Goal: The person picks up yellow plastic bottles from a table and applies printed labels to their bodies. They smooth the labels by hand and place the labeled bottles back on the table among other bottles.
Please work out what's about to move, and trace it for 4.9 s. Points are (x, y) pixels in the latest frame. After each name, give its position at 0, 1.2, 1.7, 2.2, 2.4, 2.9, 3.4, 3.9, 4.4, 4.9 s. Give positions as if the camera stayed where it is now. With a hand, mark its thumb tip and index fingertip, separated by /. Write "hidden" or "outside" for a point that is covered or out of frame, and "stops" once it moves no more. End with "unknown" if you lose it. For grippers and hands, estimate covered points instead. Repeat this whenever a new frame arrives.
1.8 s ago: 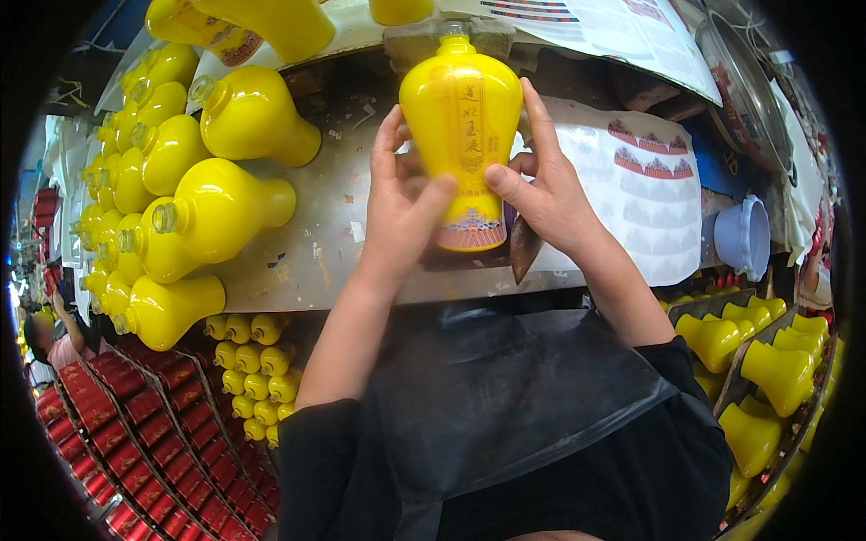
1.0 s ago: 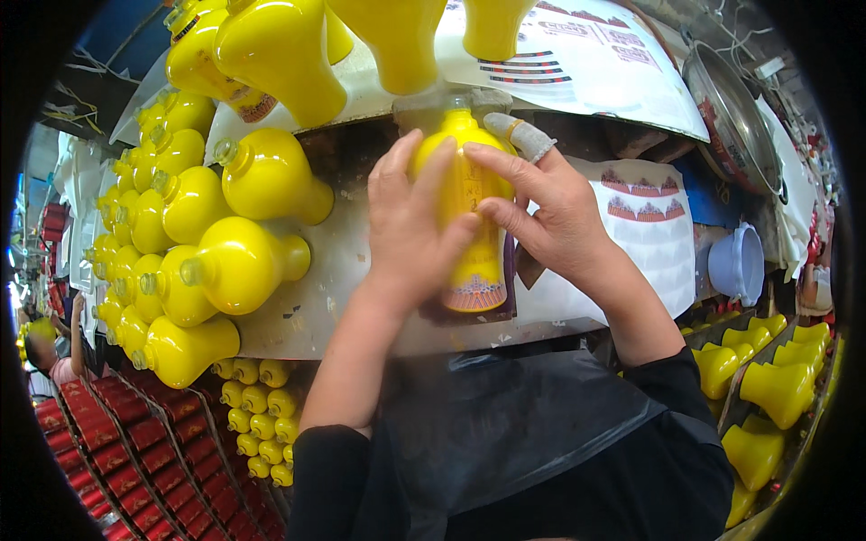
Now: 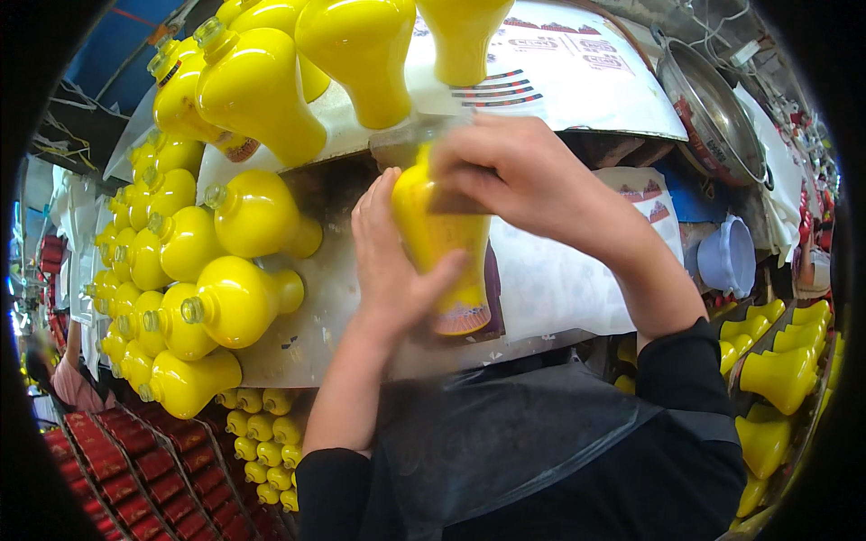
brown triangular scraper: (457, 197) (503, 318) (500, 324) (509, 321) (511, 324) (513, 320) (503, 302) (520, 223) (478, 270) (463, 311)
left hand: (462, 254)/(389, 171) (434, 265)/(391, 216) (444, 270)/(393, 217) (432, 268)/(391, 219) (433, 265)/(388, 218) (427, 249)/(385, 203) (437, 198)/(411, 164) (451, 230)/(363, 180) (427, 240)/(382, 199) (430, 256)/(375, 199)
right hand: (458, 180)/(444, 164) (460, 261)/(482, 199) (454, 268)/(480, 205) (466, 262)/(477, 208) (469, 263)/(476, 204) (474, 260)/(474, 204) (454, 251)/(489, 164) (525, 190)/(501, 175) (502, 274)/(501, 277) (487, 311)/(481, 300)

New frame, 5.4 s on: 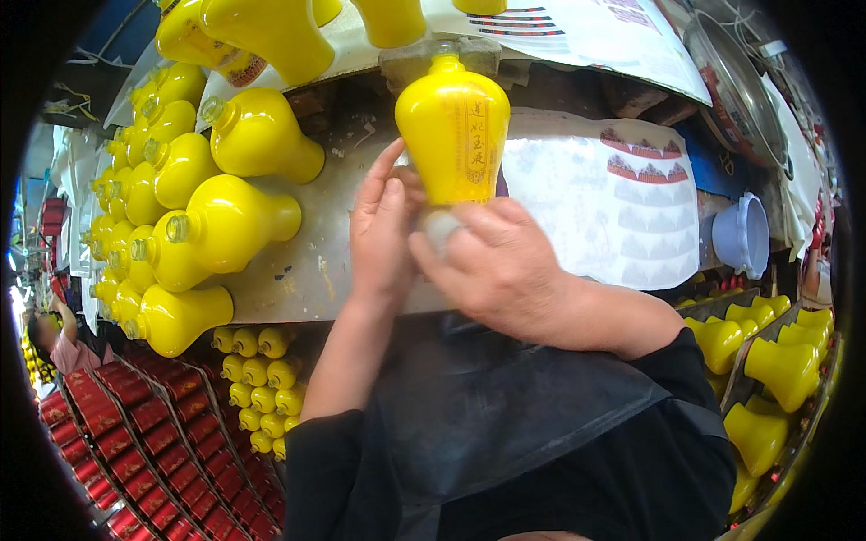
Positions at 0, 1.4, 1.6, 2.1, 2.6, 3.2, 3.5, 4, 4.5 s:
brown triangular scraper: hidden (474, 78) (471, 71) (465, 51) (491, 93) (517, 144) (480, 74) (463, 61) (502, 194)
left hand: (399, 178)/(401, 139) (468, 152)/(385, 90) (458, 114)/(416, 89) (420, 79)/(424, 85) (419, 86)/(431, 76) (443, 122)/(415, 77) (470, 163)/(398, 88) (476, 175)/(389, 94) (473, 264)/(414, 160)
right hand: (455, 265)/(417, 238) (476, 72)/(476, 48) (470, 55)/(469, 36) (480, 59)/(470, 33) (474, 236)/(446, 227) (517, 156)/(527, 128) (489, 75)/(486, 49) (465, 46)/(464, 31) (506, 191)/(513, 167)

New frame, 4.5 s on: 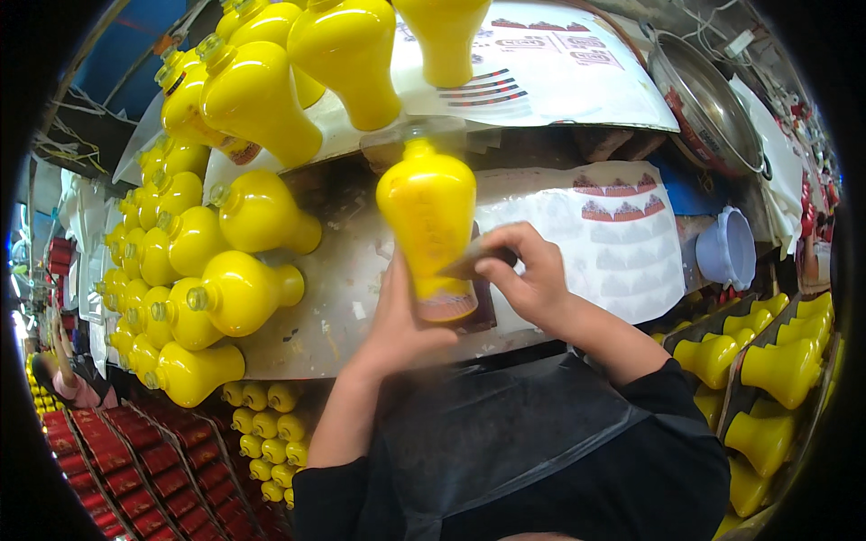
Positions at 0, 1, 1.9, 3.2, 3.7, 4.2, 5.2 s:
yellow vase-shaped bottle: (430, 225) (410, 220) (401, 233) (421, 232) (424, 229) (425, 219) (425, 219)
brown triangular scraper: (476, 260) (602, 183) (632, 185) (482, 64) (482, 59) (576, 92) (576, 364)
lotus flower decal label: hidden hidden hidden hidden hidden (528, 74) (482, 327)
left hand: (459, 322)/(400, 231) (440, 298)/(383, 238) (439, 306)/(382, 241) (422, 269)/(409, 238) (417, 277)/(413, 255) (506, 193)/(503, 154) (465, 334)/(469, 271)
right hand: (480, 257)/(485, 234) (587, 119)/(579, 132) (618, 129)/(615, 128) (470, 37)/(473, 35) (479, 28)/(478, 27) (538, 52)/(536, 51) (500, 333)/(486, 303)

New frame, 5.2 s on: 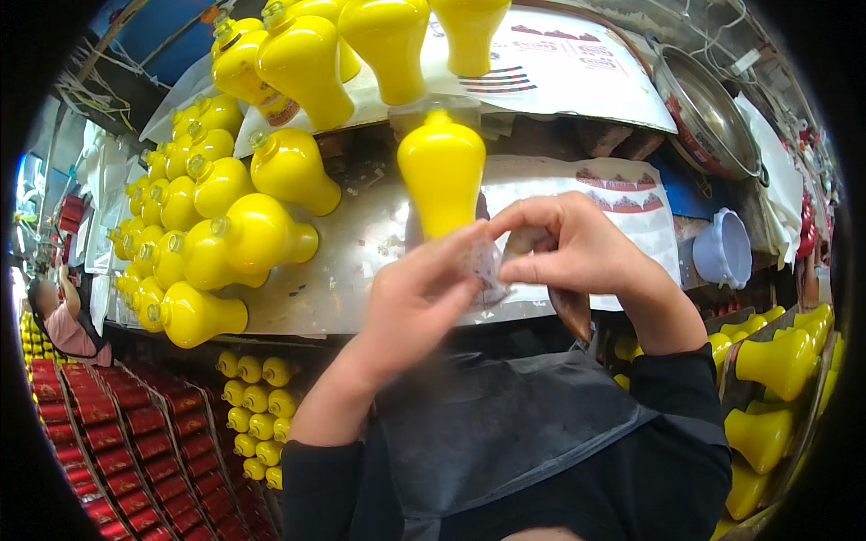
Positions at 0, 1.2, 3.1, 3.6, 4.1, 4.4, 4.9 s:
brown triangular scraper: (571, 310) (573, 245) (572, 236) (567, 223) (506, 222) (506, 185) (497, 210)
lotus flower decal label: (484, 270) (514, 214) (514, 216) (507, 215) (461, 195) (466, 200) (454, 190)
left hand: (469, 281)/(476, 218) (457, 208)/(392, 156) (454, 202)/(396, 156) (452, 207)/(400, 158) (449, 213)/(393, 161) (454, 226)/(398, 171) (436, 184)/(406, 152)
right hand: (501, 272)/(490, 249) (545, 203)/(513, 192) (540, 206)/(513, 194) (540, 209)/(512, 195) (465, 178)/(448, 169) (472, 119)/(462, 95) (454, 166)/(445, 126)

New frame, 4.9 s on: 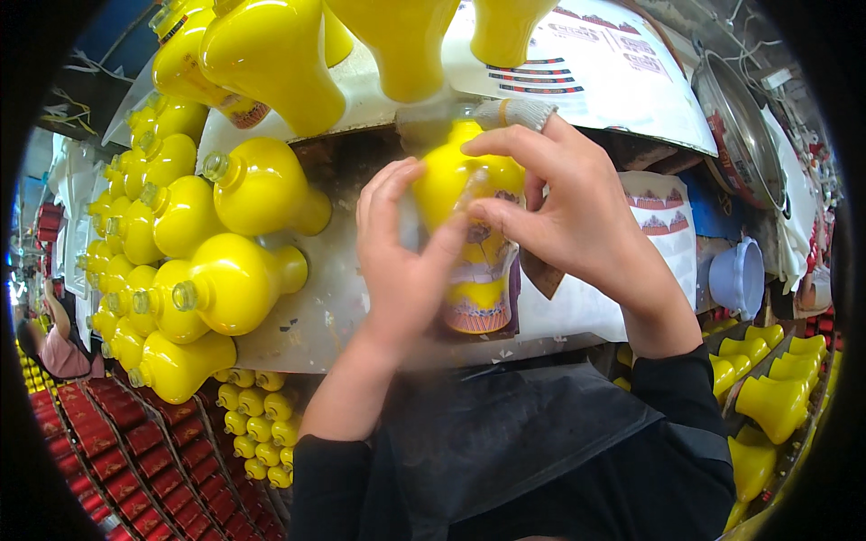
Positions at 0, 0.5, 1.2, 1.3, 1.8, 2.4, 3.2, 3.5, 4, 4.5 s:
brown triangular scraper: (543, 272) (534, 280) (549, 300) (539, 305) (528, 315) (543, 312) (531, 317) (520, 322) (528, 285) (530, 297)
lotus flower decal label: (484, 233) (488, 230) (483, 221) (483, 218) (475, 216) (472, 222) (471, 224) (476, 222) (472, 227) (473, 233)
left hand: (458, 217)/(419, 171) (470, 234)/(408, 172) (437, 257)/(416, 199) (441, 251)/(417, 198) (449, 252)/(414, 194) (433, 243)/(395, 182) (468, 254)/(454, 172) (482, 249)/(455, 170) (486, 252)/(449, 165) (486, 257)/(416, 168)
right hand: (488, 202)/(480, 147) (475, 196)/(490, 147) (509, 239)/(521, 155) (503, 248)/(526, 155) (492, 247)/(517, 165) (512, 238)/(520, 170) (500, 242)/(527, 168) (481, 245)/(520, 166) (483, 208)/(501, 141) (482, 214)/(459, 169)

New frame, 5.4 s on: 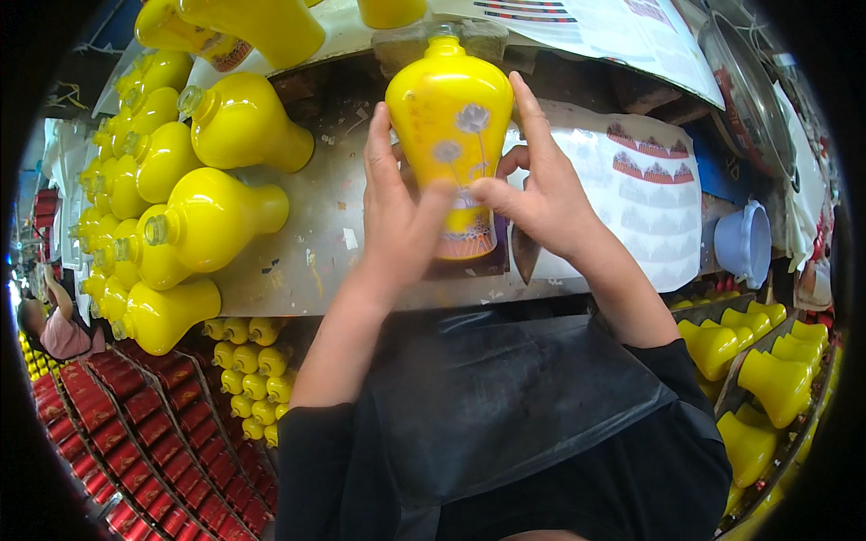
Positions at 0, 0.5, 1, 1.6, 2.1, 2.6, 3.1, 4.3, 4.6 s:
brown triangular scraper: (525, 250) (533, 243) (521, 246) (524, 244) (520, 211) (531, 206) hidden (505, 101) (457, 255)
left hand: (444, 178)/(375, 111) (452, 176)/(380, 95) (474, 173)/(451, 95) (462, 174)/(447, 91) (464, 180)/(435, 88) (471, 180)/(397, 82) unknown
right hand: (475, 186)/(514, 77) (485, 170)/(507, 80) (474, 170)/(509, 78) (476, 178)/(506, 80) (465, 116)/(487, 68) (469, 128)/(435, 80) (468, 134)/(442, 80) (529, 120)/(521, 93) (500, 272)/(486, 270)

